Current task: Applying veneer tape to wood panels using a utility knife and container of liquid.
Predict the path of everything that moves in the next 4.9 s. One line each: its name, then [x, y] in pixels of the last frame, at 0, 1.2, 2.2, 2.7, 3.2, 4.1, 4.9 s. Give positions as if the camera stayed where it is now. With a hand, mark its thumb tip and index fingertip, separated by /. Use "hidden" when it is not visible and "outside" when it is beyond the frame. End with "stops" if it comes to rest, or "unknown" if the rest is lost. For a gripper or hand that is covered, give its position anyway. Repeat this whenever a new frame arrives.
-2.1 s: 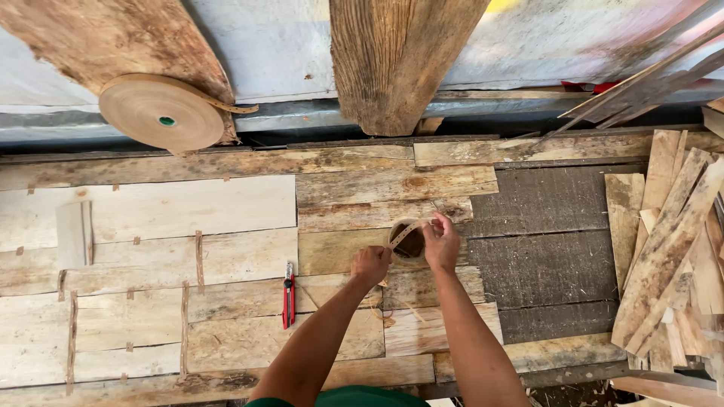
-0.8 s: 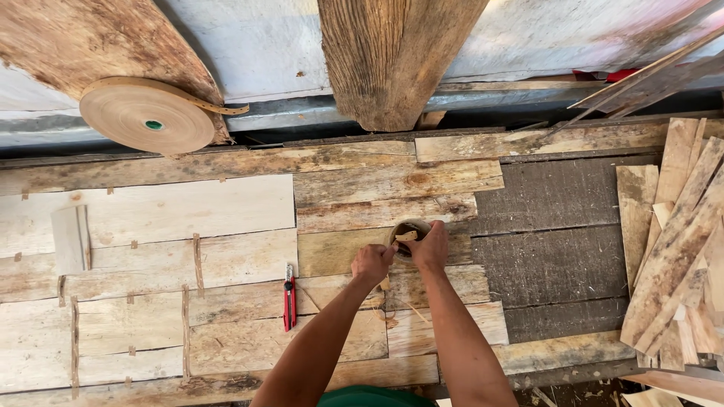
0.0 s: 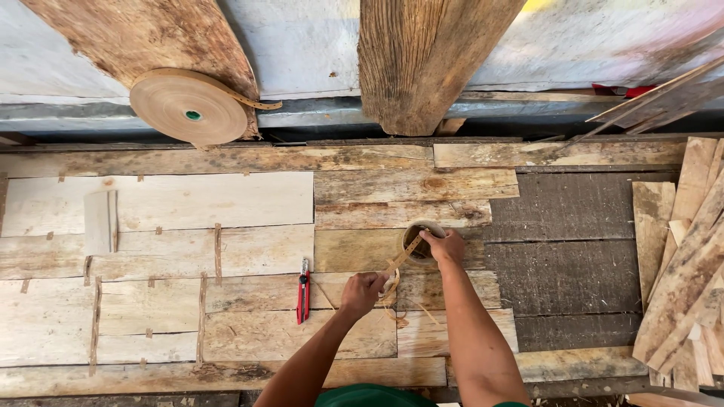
strip of brown veneer tape: [400, 258] [397, 259] [350, 274] [348, 273] [348, 274] [348, 277] [341, 271]
left hand: [387, 275]/[381, 291] [374, 281]/[373, 297] [332, 228]/[323, 211] [337, 225]/[323, 206] [332, 225]/[317, 208] [317, 226]/[317, 212] [327, 228]/[321, 205]
right hand: [422, 233]/[441, 237] [425, 234]/[432, 234] [354, 228]/[359, 226] [352, 231]/[357, 228] [353, 232]/[358, 231] [353, 234]/[358, 233] [340, 225]/[346, 223]

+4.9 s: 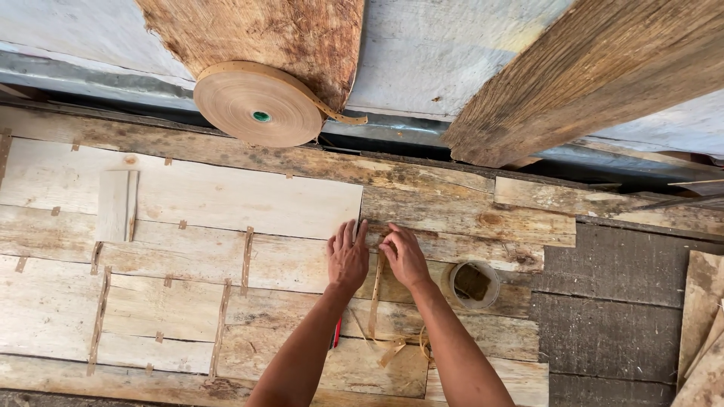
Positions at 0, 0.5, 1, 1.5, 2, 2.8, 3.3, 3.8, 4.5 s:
strip of brown veneer tape: [376, 296] [375, 294] [375, 295] [368, 295] [373, 250] [366, 236] [361, 231] stops
left hand: [365, 247]/[363, 220] [344, 243]/[344, 216] [343, 246]/[341, 218] [375, 259]/[369, 249] [369, 262]/[366, 261] [359, 262]/[359, 267] stops
right hand: [381, 246]/[387, 244] [383, 246]/[389, 245] [383, 248]/[390, 247] [386, 244]/[389, 244] [390, 223]/[391, 223] [382, 189]/[383, 190] [367, 183]/[369, 184] stops

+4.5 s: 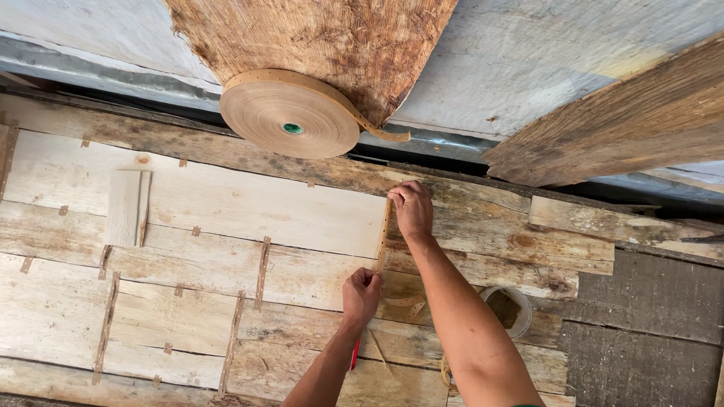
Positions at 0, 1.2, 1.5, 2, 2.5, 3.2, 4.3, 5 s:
right hand: [390, 193]/[392, 193] [390, 191]/[400, 187] [395, 192]/[405, 194] [387, 195]/[405, 201] [383, 200]/[404, 201] [381, 206]/[404, 198] [378, 216]/[400, 206] [380, 222]/[401, 216]

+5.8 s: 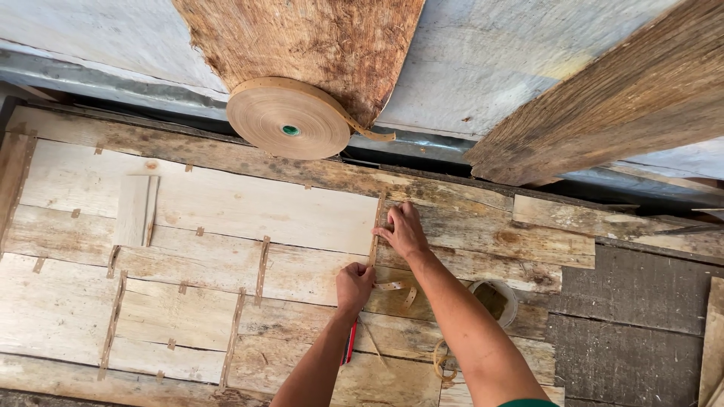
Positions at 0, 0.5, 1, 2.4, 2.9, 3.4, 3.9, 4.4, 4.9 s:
right hand: [372, 232]/[392, 223] [371, 238]/[391, 224] [377, 233]/[392, 225] [366, 256]/[386, 229] [365, 262]/[386, 229] [373, 248]/[388, 230] [368, 254]/[387, 232] stops

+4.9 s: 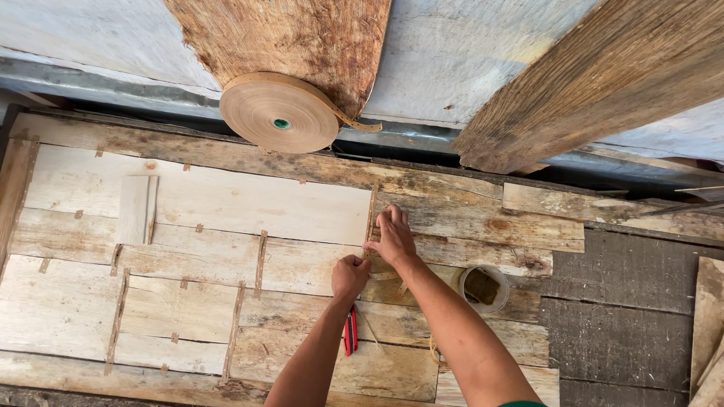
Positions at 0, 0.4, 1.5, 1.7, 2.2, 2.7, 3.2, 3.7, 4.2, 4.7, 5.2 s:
strip of brown veneer tape: [369, 234] [369, 234] [367, 230] [367, 229] [366, 236] [386, 294] [396, 311] [374, 306] [367, 306] [356, 284] [357, 279]
small round plastic container: [484, 288] [484, 288] [484, 288] [484, 288] [484, 288] [484, 288] [484, 288] [452, 284] stops
left hand: [368, 262]/[364, 267] [367, 263]/[363, 267] [354, 253]/[351, 252] [353, 254]/[349, 253] [352, 254]/[350, 253] [378, 282]/[373, 279] [390, 302]/[378, 289] [358, 294]/[354, 293] [354, 285]/[349, 285] [349, 268]/[345, 250] [349, 260]/[339, 241]
right hand: [362, 249]/[381, 225] [363, 254]/[381, 225] [360, 256]/[376, 209] [359, 251]/[370, 208] [360, 255]/[378, 218] [412, 290]/[425, 291] [457, 295]/[463, 292] [421, 296]/[442, 277] [419, 288]/[439, 275] [373, 284]/[367, 269] [367, 278]/[361, 265]

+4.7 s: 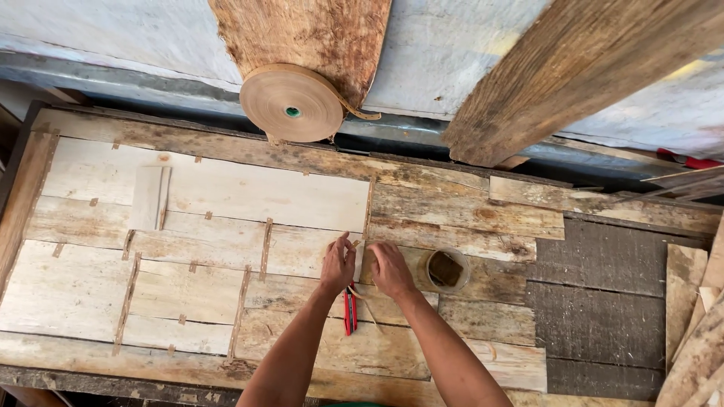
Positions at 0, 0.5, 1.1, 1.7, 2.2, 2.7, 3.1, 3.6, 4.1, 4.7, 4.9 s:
strip of brown veneer tape: [359, 266] [360, 260] [362, 260] [362, 260] [360, 259] [360, 251] stops
right hand: [376, 262]/[370, 248] [369, 258]/[364, 246] [368, 258]/[365, 244] [369, 252]/[365, 225] [368, 247]/[364, 220] [374, 220]/[382, 216] [361, 223]/[384, 213] [359, 234]/[380, 216] stops

